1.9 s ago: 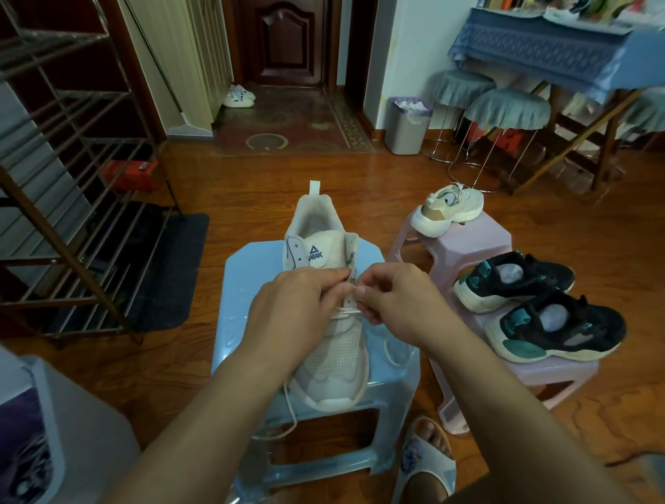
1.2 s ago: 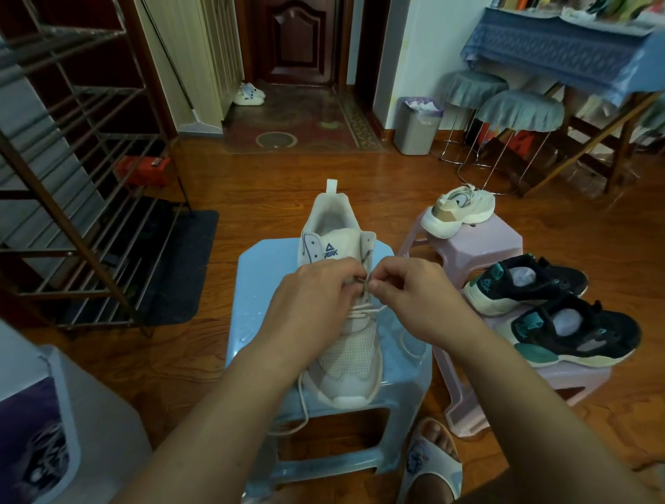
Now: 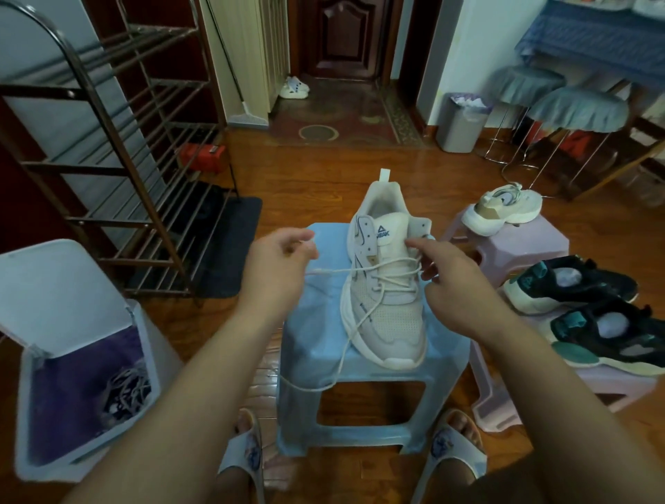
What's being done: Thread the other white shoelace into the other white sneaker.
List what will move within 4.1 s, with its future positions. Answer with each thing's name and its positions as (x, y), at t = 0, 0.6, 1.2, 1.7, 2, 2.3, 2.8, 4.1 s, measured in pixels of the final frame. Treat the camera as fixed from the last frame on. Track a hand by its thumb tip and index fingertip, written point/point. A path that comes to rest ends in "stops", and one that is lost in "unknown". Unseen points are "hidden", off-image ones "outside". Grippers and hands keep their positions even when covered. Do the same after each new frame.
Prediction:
left hand: (310, 239)/(316, 234) (371, 268)/(368, 271) (354, 249)/(347, 249) (348, 241)/(358, 241) (359, 243)/(360, 252) (353, 254)/(352, 262) (355, 244)/(354, 253) (376, 239)/(367, 246)
right hand: (433, 284)/(406, 237) (434, 254)/(408, 212) (395, 218)/(393, 211) (386, 234)/(379, 222) (376, 246)/(364, 238) (372, 248)/(360, 238) (368, 248)/(360, 243) (396, 254)/(396, 247)

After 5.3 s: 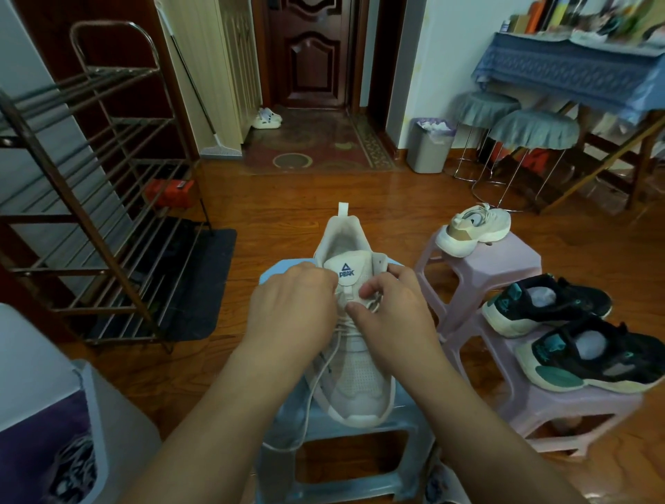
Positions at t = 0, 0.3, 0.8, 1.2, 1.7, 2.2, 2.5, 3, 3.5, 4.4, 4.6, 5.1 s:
white shoelace: (342, 324) (343, 321) (347, 321) (350, 321) (364, 308) (367, 304) (355, 323) (348, 320) (358, 313) (363, 299) stops
left hand: (324, 283)/(323, 293) (342, 284)/(346, 286) (347, 292)/(348, 284) (346, 289)/(349, 280) (356, 304)/(351, 278) (352, 312)/(344, 278) (356, 314)/(344, 271) (357, 314)/(342, 256) (356, 311)/(340, 259) (342, 304)/(331, 286) (344, 303)/(334, 285) (342, 295)/(346, 258)
right hand: (348, 301)/(360, 292) (350, 300)/(362, 285) (364, 288)/(360, 280) (361, 288)/(361, 289) (427, 263)/(420, 271) (537, 293)/(544, 317) (357, 287)/(385, 297) (362, 283)/(371, 283) (388, 283)/(394, 297) (412, 280)/(410, 292) (388, 269)/(392, 292) (417, 252)/(410, 282)

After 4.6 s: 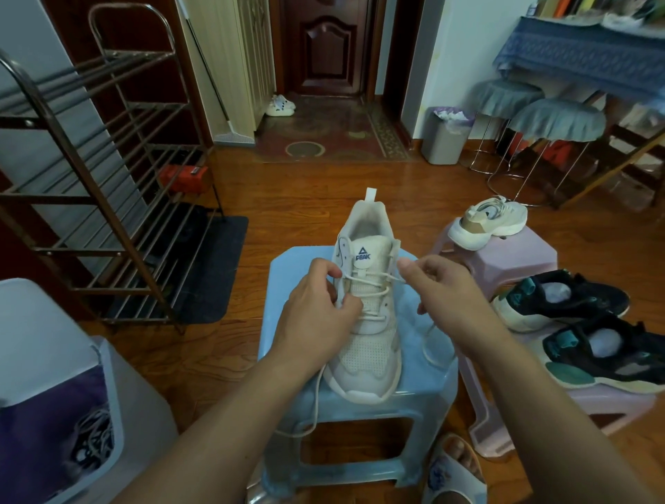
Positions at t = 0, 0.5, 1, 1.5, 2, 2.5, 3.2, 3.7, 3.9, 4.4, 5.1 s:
white shoelace: (371, 290) (374, 290) (373, 292) (380, 298) (380, 292) (383, 299) (374, 287) (351, 294) (364, 302) (370, 310) (359, 315)
left hand: (354, 291)/(343, 273) (351, 282)/(356, 245) (345, 270)/(354, 246) (366, 280)/(369, 248) (370, 285)/(375, 250) (381, 256)/(390, 248) (345, 214)/(350, 220) (274, 260)/(281, 265) (344, 292)/(349, 307) (363, 299)/(362, 308) (349, 256)/(350, 271)
right hand: (398, 258)/(401, 281) (429, 242)/(420, 272) (568, 299)/(580, 292) (525, 275)/(504, 276) (533, 286)/(535, 274) (411, 262)/(408, 269) (411, 260)/(395, 253) (406, 251)/(416, 229) (374, 288)/(386, 253) (352, 246)/(351, 243) (346, 256)/(330, 249)

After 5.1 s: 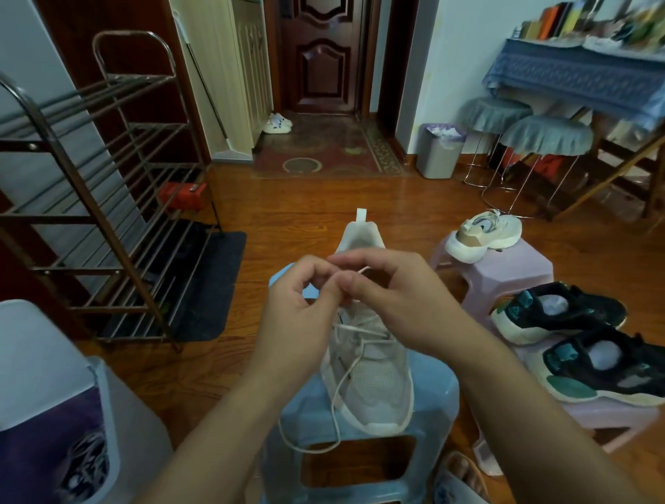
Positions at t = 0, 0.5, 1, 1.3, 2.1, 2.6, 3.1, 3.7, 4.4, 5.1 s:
white shoelace: (359, 333) (364, 320) (349, 318) (346, 318) (332, 330) (346, 304) (377, 337) (379, 327) (375, 308) (364, 328)
left hand: (347, 273)/(349, 289) (344, 259)/(342, 272) (332, 274)/(333, 270) (320, 264)/(331, 263) (126, 279)/(137, 272) (328, 303)/(327, 304) (356, 349)/(379, 328) (381, 318)/(388, 310) (375, 317)/(380, 320) (346, 335)/(342, 329)
right hand: (344, 274)/(329, 266) (370, 261)/(369, 266) (342, 266)/(342, 266) (340, 264)/(337, 271) (354, 246)/(349, 259) (327, 321)/(310, 317) (493, 291)/(475, 278) (401, 328)/(401, 336) (389, 330)/(369, 307) (425, 333)/(371, 305)

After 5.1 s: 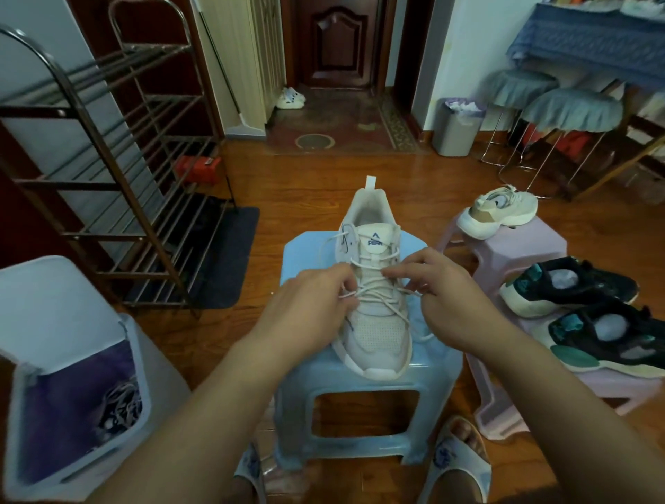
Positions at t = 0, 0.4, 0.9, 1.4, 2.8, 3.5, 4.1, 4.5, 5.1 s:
white shoelace: (374, 288) (357, 276) (355, 284) (358, 276) (355, 269) (380, 272) (377, 272) (380, 276) (374, 270)
left hand: (358, 294)/(354, 289) (195, 256)/(195, 253) (232, 281)/(223, 274) (344, 261)/(345, 263) (348, 265)/(338, 262) (362, 270)/(356, 239) (360, 268)/(365, 234) (355, 264)/(364, 236) (369, 283)/(364, 240)
right hand: (433, 295)/(382, 268) (438, 292)/(382, 268) (434, 289)/(381, 270) (383, 280)/(372, 274) (362, 272)/(355, 267) (510, 224)/(493, 235) (393, 281)/(404, 295) (469, 262)/(475, 266) (393, 245)/(405, 252)

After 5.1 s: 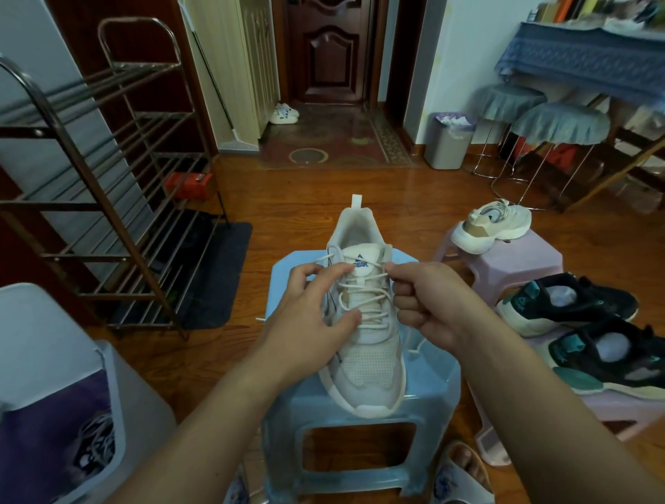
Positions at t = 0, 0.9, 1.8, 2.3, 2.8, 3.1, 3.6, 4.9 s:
white shoelace: (365, 294) (363, 292) (360, 289) (362, 292) (364, 291) (364, 292) (362, 288) (381, 283)
left hand: (360, 309)/(353, 263) (333, 275)/(355, 262) (307, 257)/(310, 263) (347, 254)/(336, 271) (360, 310)/(352, 267) (358, 308)/(361, 265) (340, 288)/(351, 252) (374, 278)/(383, 269)
right hand: (384, 267)/(397, 275) (386, 265)/(386, 280) (379, 238)/(371, 230) (368, 280)/(381, 281) (382, 291)/(384, 299) (389, 288)/(391, 298) (370, 299)/(382, 290) (390, 276)/(381, 286)

